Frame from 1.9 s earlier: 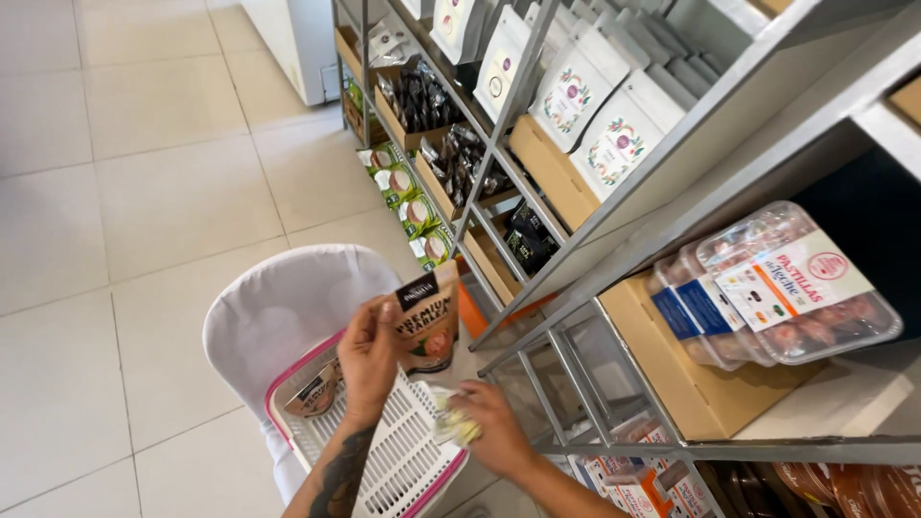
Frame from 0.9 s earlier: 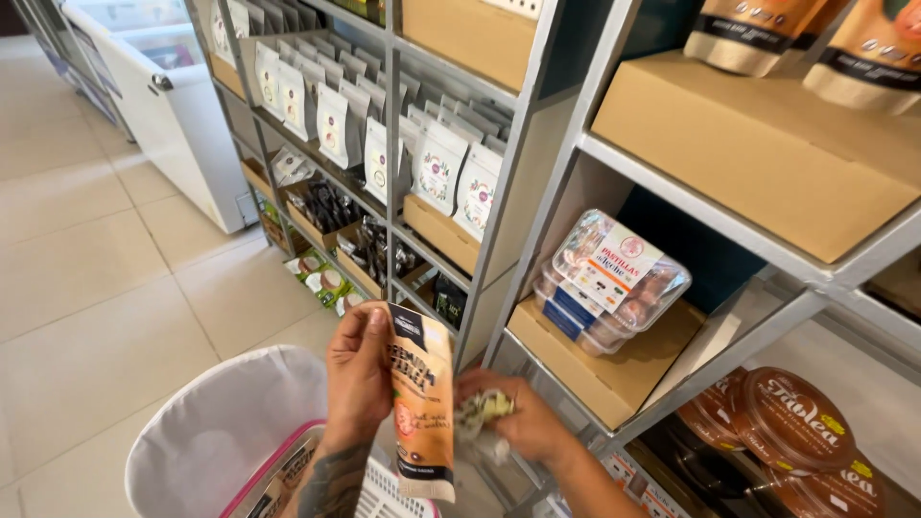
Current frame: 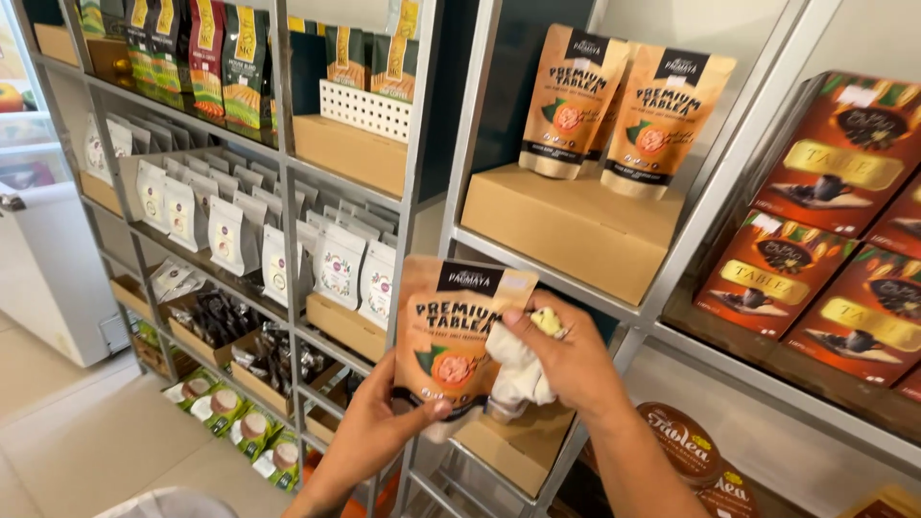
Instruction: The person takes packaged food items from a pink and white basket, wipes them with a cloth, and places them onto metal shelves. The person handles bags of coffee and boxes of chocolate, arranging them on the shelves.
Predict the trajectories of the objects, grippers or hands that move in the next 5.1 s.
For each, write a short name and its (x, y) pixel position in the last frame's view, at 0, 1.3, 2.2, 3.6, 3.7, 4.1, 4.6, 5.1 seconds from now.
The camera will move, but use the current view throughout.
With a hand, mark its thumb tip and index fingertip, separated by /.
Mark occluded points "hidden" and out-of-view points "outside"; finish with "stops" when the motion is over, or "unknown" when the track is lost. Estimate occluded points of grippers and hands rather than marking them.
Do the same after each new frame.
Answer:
white and yellow cloth: (521, 360) (678, 124) (692, 145) (306, 501) outside outside outside outside
orange Premium Tablea pouch: (455, 342) (661, 145) (668, 153) hidden hidden hidden hidden hidden
left hand: (447, 404)/(432, 348) (661, 177)/(643, 149) (656, 206)/(643, 172) (281, 480)/(300, 467) outside/(276, 516) outside outside outside
right hand: (511, 314)/(501, 307) (681, 79)/(677, 61) (676, 108)/(683, 92) (306, 505)/(295, 469) outside/(289, 511) outside outside outside

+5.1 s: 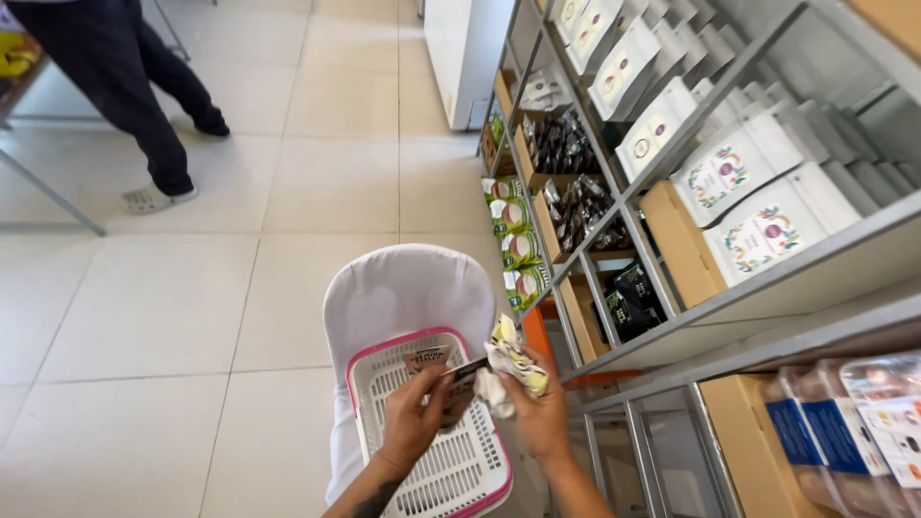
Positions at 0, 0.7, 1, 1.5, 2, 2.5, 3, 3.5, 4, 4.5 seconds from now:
white and yellow cloth: (509, 368) (550, 365) (541, 403) (614, 435) (596, 455) (556, 442) (529, 482) (605, 474) outside outside
orange Premium Tablea pouch: (455, 391) (533, 386) (494, 390) (556, 419) (548, 396) (438, 345) (502, 341) (564, 325) outside hidden
left hand: (448, 381)/(446, 372) (496, 339)/(492, 329) (457, 340)/(455, 329) (498, 379)/(496, 340) (518, 423)/(506, 364) (444, 391)/(435, 342) (478, 361)/(495, 343) (546, 363)/(551, 338) outside outside
right hand: (503, 380)/(512, 349) (549, 392)/(563, 350) (539, 423)/(539, 380) (587, 397)/(575, 371) (604, 389)/(558, 372) (561, 410)/(539, 405) (527, 487)/(525, 457) (607, 435)/(612, 422) outside outside

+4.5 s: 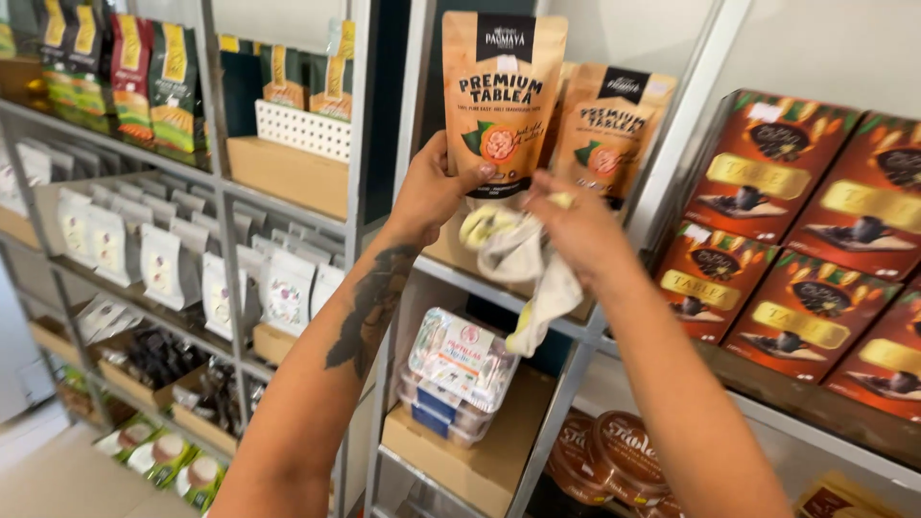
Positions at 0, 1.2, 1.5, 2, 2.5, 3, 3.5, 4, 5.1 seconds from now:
white and yellow cloth: (521, 266) (506, 256) (502, 256) (348, 459) outside outside outside (177, 497) (354, 459)
orange Premium Tablea pouch: (499, 108) (517, 115) (519, 115) (513, 136) stops
orange Premium Tablea pouch: outside outside outside outside outside outside outside outside (272, 512)
left hand: (492, 166)/(482, 143) (484, 176)/(469, 135) (476, 189)/(464, 148) (312, 415)/(336, 403) outside outside outside outside (203, 442)/(219, 439)
right hand: (531, 195)/(531, 171) (495, 206)/(508, 215) (489, 212)/(495, 206) (346, 398)/(343, 408) outside outside outside outside/(171, 495) (365, 455)/(344, 433)

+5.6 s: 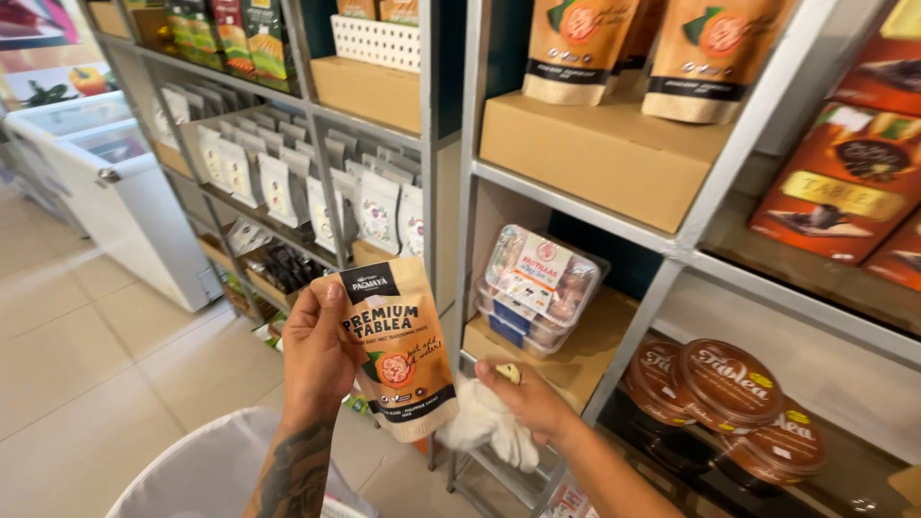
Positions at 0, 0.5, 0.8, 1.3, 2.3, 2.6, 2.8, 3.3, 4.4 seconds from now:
white and yellow cloth: (486, 417) (538, 351) (572, 307) (609, 289) (659, 309) (664, 314) (673, 319) (626, 263) (479, 303)
orange Premium Tablea pouch: (399, 350) (460, 316) (496, 237) (544, 30) (736, 3) (736, 7) (743, 4) (736, 20) (736, 20)
left hand: (332, 288)/(349, 283) (403, 254)/(418, 246) (474, 311)/(467, 258) (535, 142)/(520, 98) (687, 84)/(681, 35) (686, 90)/(681, 44) (662, 101)/(642, 49) (619, 282)/(620, 215) (449, 258)/(495, 259)
right hand: (477, 373)/(463, 378) (511, 306)/(511, 306) (558, 242)/(554, 241) (610, 229)/(606, 222) (652, 241)/(645, 244) (660, 247)/(654, 253) (680, 246)/(671, 258) (669, 230)/(646, 226) (493, 329)/(472, 291)

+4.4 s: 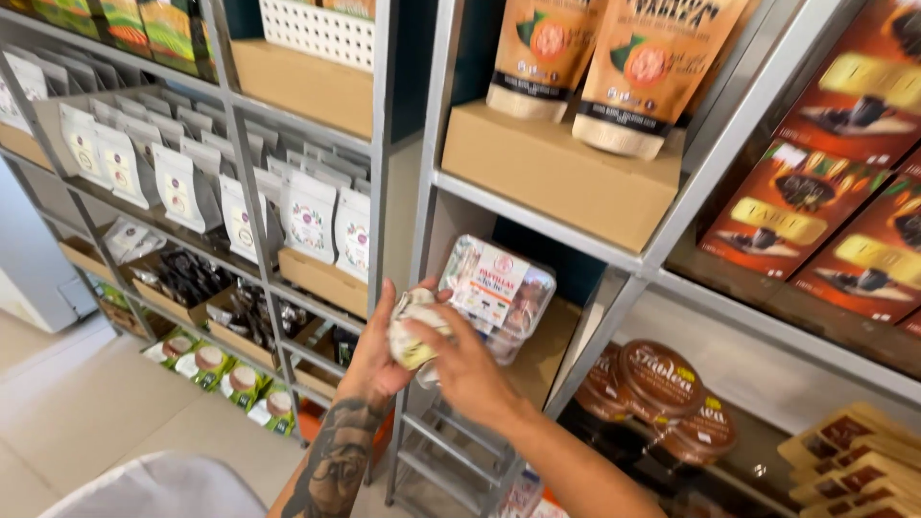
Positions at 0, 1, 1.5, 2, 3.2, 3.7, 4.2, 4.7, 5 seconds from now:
white and yellow cloth: (417, 331) (703, 242) (539, 406) (538, 517) outside (813, 84) outside outside outside
left hand: (383, 281)/(433, 280) (607, 290)/(603, 248) (512, 366)/(515, 343) (539, 505)/(524, 447) (786, 160)/(747, 120) (743, 158)/(739, 154) outside outside outside
right hand: (433, 359)/(411, 321) (705, 290)/(728, 240) (546, 441)/(537, 402) outside/(533, 492) outside (849, 143)/(836, 86) outside outside outside

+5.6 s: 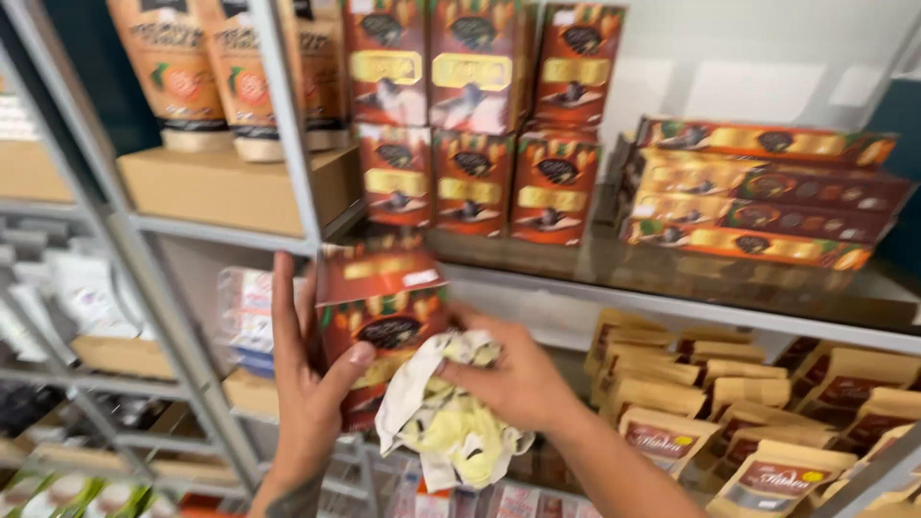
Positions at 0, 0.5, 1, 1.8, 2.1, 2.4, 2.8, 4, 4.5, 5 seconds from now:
white and yellow cloth: (449, 410) (158, 492) outside outside outside outside outside (583, 93) (584, 104) (551, 173)
red-brown Tablea box: (383, 328) outside outside outside outside outside hidden hidden hidden hidden
red-brown Tablea box: (475, 65) (475, 65) (475, 65) (475, 65) (475, 65) (475, 65) (475, 65) (510, 31) (517, 8) outside
left hand: (368, 346)/(297, 257) (160, 512)/(121, 479) outside outside outside outside outside/(233, 505) (503, 10)/outside (490, 50)/outside (380, 77)/outside
right hand: (440, 367)/(435, 313) (208, 478)/(194, 437) outside outside outside outside outside/(216, 489) (553, 51)/(568, 3) (539, 88)/outside (483, 176)/outside

